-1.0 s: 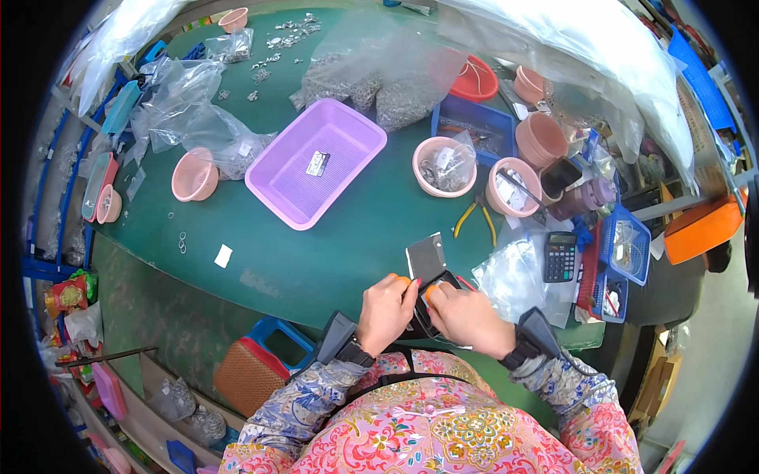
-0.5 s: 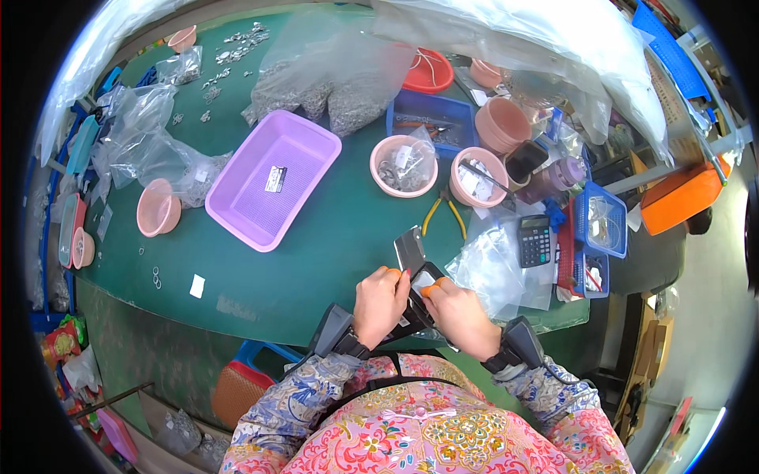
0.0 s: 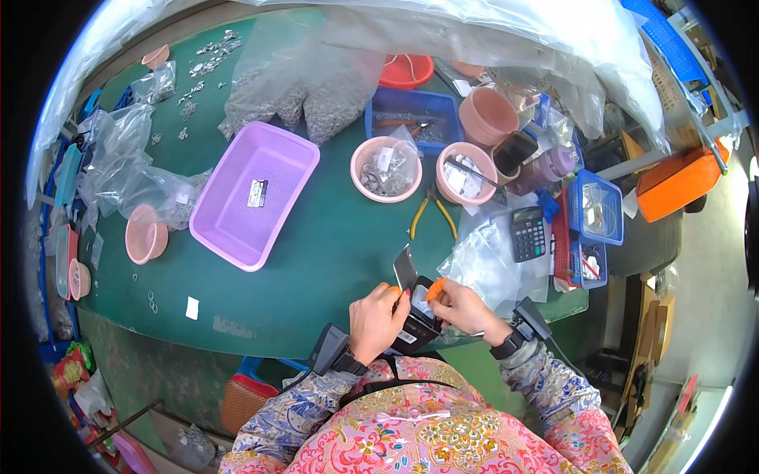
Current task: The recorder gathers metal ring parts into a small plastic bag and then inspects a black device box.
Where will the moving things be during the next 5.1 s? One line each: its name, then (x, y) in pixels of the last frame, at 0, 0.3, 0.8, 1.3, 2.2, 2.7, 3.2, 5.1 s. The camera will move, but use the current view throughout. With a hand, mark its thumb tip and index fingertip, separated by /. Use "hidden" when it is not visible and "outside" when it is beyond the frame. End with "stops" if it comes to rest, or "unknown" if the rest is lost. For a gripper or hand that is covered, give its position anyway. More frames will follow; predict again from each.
black cardboard device box: (415, 322) (415, 323) (398, 319) (377, 331) (362, 303) (301, 330) (284, 302) (284, 302)
black power bank with strap: (420, 303) (422, 301) (450, 281) (428, 266) (429, 250) (427, 250) (457, 273) (338, 306)
translucent plastic sleeve: (422, 297) (425, 297) (511, 260) (461, 261) (473, 254) (481, 249) (455, 324) (526, 258)
left hand: (407, 294)/(394, 304) (406, 295)/(397, 298) (371, 316)/(364, 321) (345, 324)/(342, 327) (287, 289)/(306, 274) (302, 332)/(283, 311) (338, 317)/(334, 286) (305, 258)/(345, 250)
right hand: (424, 305)/(436, 302) (421, 307)/(430, 313) (579, 243)/(569, 247) (500, 244)/(494, 252) (385, 323)/(379, 282) (420, 269)/(433, 231) (449, 297)/(429, 266) (402, 319)/(413, 288)

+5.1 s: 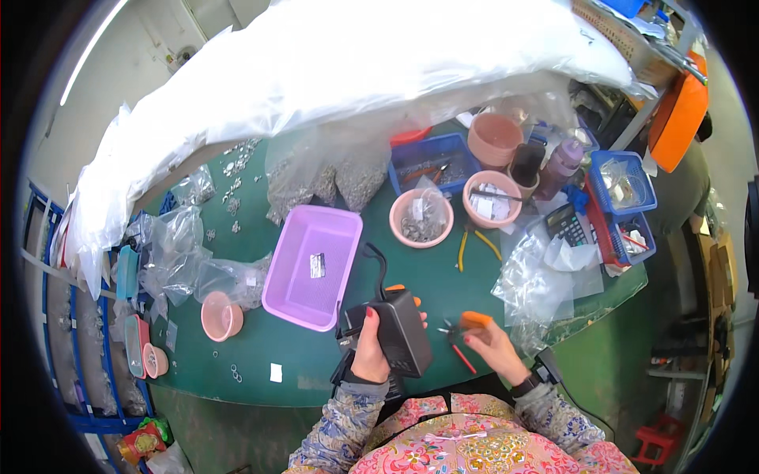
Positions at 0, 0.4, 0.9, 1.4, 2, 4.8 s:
black power bank with strap: (401, 334) (528, 303) (444, 321) (413, 311) (416, 311) (521, 284)
white charging cable: (621, 185) (621, 185) (621, 185) (621, 185) (608, 184) (670, 292)
left hand: (370, 305)/(403, 293) (501, 302)/(492, 292) (411, 305)/(404, 304) (391, 292)/(377, 299) (390, 298)/(379, 301) (622, 181)/(633, 170)
right hand: (468, 343)/(473, 314) (507, 347)/(507, 316) (634, 205)/(631, 198) (624, 192)/(625, 180) (616, 202)/(609, 187) unknown

